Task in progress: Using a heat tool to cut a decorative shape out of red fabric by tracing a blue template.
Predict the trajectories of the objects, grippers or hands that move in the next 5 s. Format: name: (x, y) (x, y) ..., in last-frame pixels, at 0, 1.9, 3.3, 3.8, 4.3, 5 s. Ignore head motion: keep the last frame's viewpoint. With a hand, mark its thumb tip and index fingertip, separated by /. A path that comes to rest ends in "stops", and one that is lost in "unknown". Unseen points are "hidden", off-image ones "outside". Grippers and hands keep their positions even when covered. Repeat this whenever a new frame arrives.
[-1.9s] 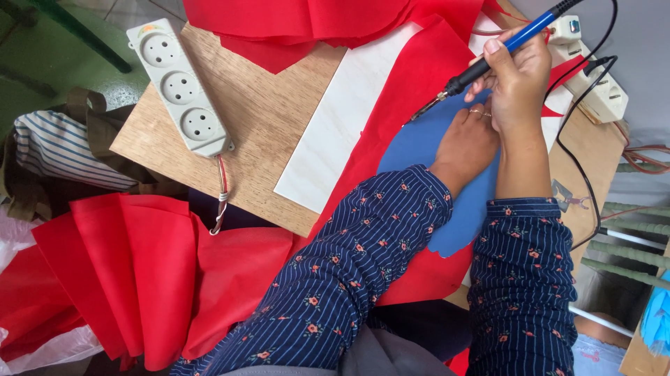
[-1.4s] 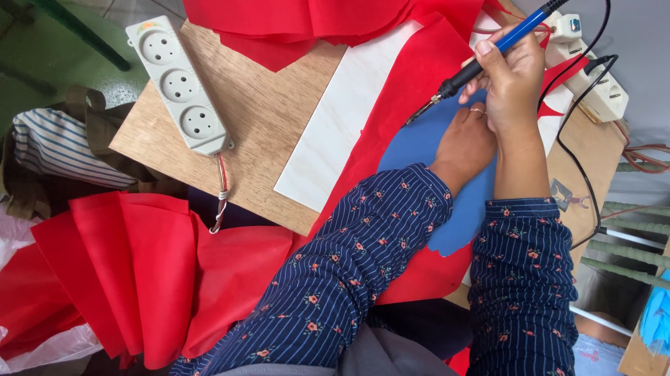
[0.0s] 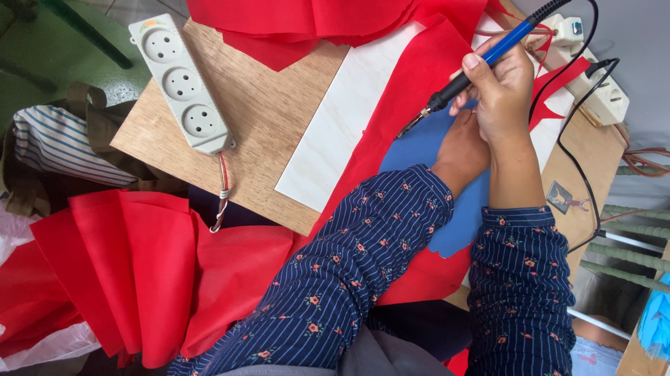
blue and black soldering iron: (473, 71) hidden (503, 235) (487, 212) (481, 203) (477, 205)
left hand: (495, 135)/(495, 129) (497, 143)/(496, 134) (424, 163)/(449, 171) (417, 165)/(443, 173) (418, 165)/(441, 173) (418, 164)/(430, 171)

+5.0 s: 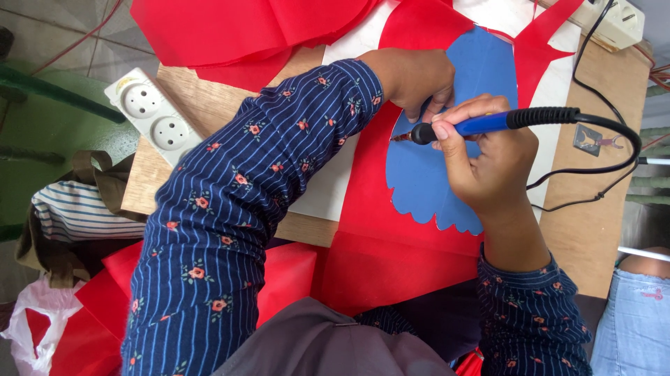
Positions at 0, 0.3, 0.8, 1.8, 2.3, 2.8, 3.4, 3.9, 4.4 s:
blue and black soldering iron: (461, 127) (457, 141) (452, 149) (451, 167) (450, 166) (453, 184) (452, 180) (451, 209) (417, 237)
left hand: (410, 119)/(424, 122) (407, 117)/(418, 124) (406, 123)/(418, 126) (408, 121)/(418, 124) (408, 120)/(421, 124) (405, 131)/(416, 124) (408, 125)/(419, 121) (411, 122)/(418, 127) (404, 133)/(415, 125)
right hand: (439, 117)/(447, 120) (431, 132)/(444, 133) (428, 140)/(442, 139) (425, 157)/(441, 155) (423, 157)/(440, 155) (428, 173)/(444, 173) (426, 170)/(443, 170) (425, 201)/(440, 197) (395, 237)/(410, 233)

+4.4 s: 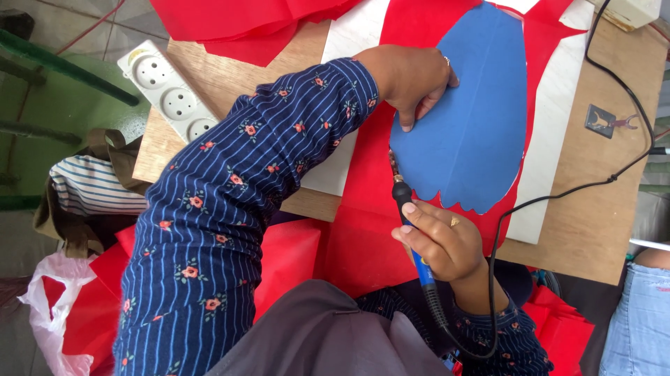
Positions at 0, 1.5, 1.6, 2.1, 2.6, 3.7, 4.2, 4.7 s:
blue and black soldering iron: (412, 234) (407, 238) (406, 238) (401, 226) (472, 250) (494, 195) stops
left hand: (403, 128)/(414, 120) (395, 131)/(408, 123) (395, 131)/(408, 123) (396, 128)/(409, 122) (396, 125)/(406, 127) (385, 147)/(402, 128) stops
right hand: (391, 233)/(405, 230) (385, 236)/(400, 235) (386, 236)/(400, 236) (381, 221)/(391, 220) (469, 263)/(483, 253) (495, 188)/(495, 184) (495, 184)/(495, 180) (492, 185)/(493, 181)

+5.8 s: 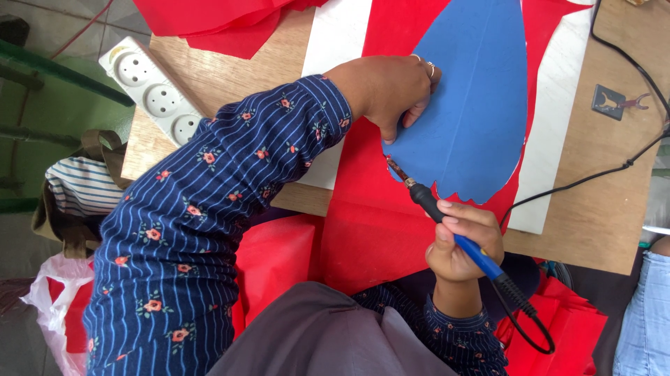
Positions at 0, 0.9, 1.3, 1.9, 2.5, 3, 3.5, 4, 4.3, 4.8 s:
blue and black soldering iron: (448, 227) (432, 240) (423, 234) (414, 237) (419, 242) (662, 323) outside outside outside outside
left hand: (385, 144)/(400, 127) (390, 135)/(403, 127) (393, 130)/(402, 127) (397, 121)/(404, 125) (404, 114)/(407, 124) (400, 124)/(413, 113) (418, 135)/(425, 119) (413, 143)/(420, 121) (409, 147)/(419, 122) (410, 150)/(421, 123)
right hand: (442, 226)/(451, 220) (421, 237)/(429, 232) (409, 229)/(417, 226) (399, 227)/(408, 230) (407, 235)/(412, 233) outside/(661, 337) outside outside outside outside

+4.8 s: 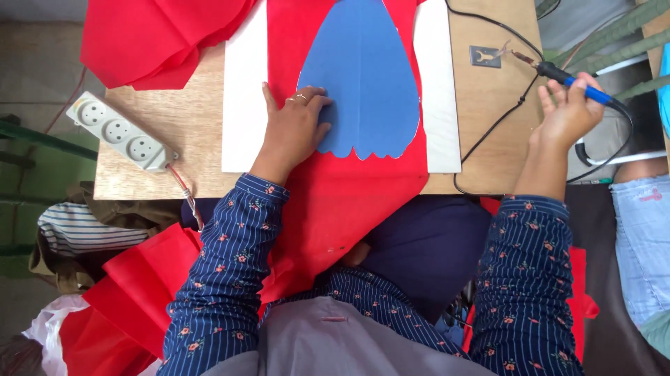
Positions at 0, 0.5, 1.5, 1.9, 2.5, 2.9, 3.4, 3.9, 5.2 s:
blue and black soldering iron: (574, 84) (548, 55) (553, 41) (590, 64) (651, 79) (529, 83) (501, 83) (491, 106) (491, 106)
red fabric sheet: (343, 183) (343, 183) (343, 183) (343, 183) (343, 183) (343, 183) (343, 183) (343, 183) (358, 192)
left hand: (325, 125)/(327, 101) (327, 125)/(327, 100) (325, 127)/(325, 101) (326, 128)/(325, 103) (326, 130)/(327, 104) (324, 130)/(325, 104) (322, 131)/(324, 105) (354, 130)/(328, 103) (370, 144)/(355, 89)
right hand: (586, 82)/(584, 76) (551, 46)/(547, 45) (555, 37)/(553, 32) (603, 72)/(607, 60) (659, 97)/(656, 89) (534, 90)/(544, 81) (513, 92)/(501, 86) (444, 136)/(440, 127) (396, 172)/(411, 143)

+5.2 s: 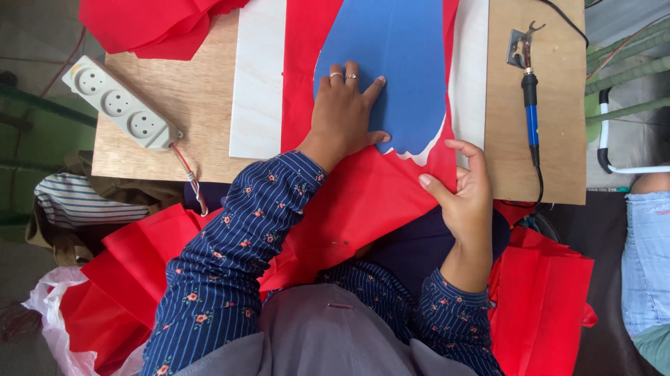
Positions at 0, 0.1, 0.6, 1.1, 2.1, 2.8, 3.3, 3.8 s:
red fabric sheet: (372, 186) (369, 186) (355, 187) (345, 185) (343, 176) (340, 166) (338, 165) (334, 163)
left hand: (391, 138)/(382, 76) (390, 138)/(381, 76) (364, 133)/(376, 78) (348, 114)/(360, 88) (278, 70)/(266, 72) (318, 18)/(302, 19) outside outside
right hand: (420, 175)/(441, 144) (415, 175)/(438, 143) (394, 181)/(418, 135) (399, 196)/(446, 140) (352, 92)/(351, 55) (344, 60)/(345, 29) (344, 58)/(341, 20) (341, 63)/(341, 24)

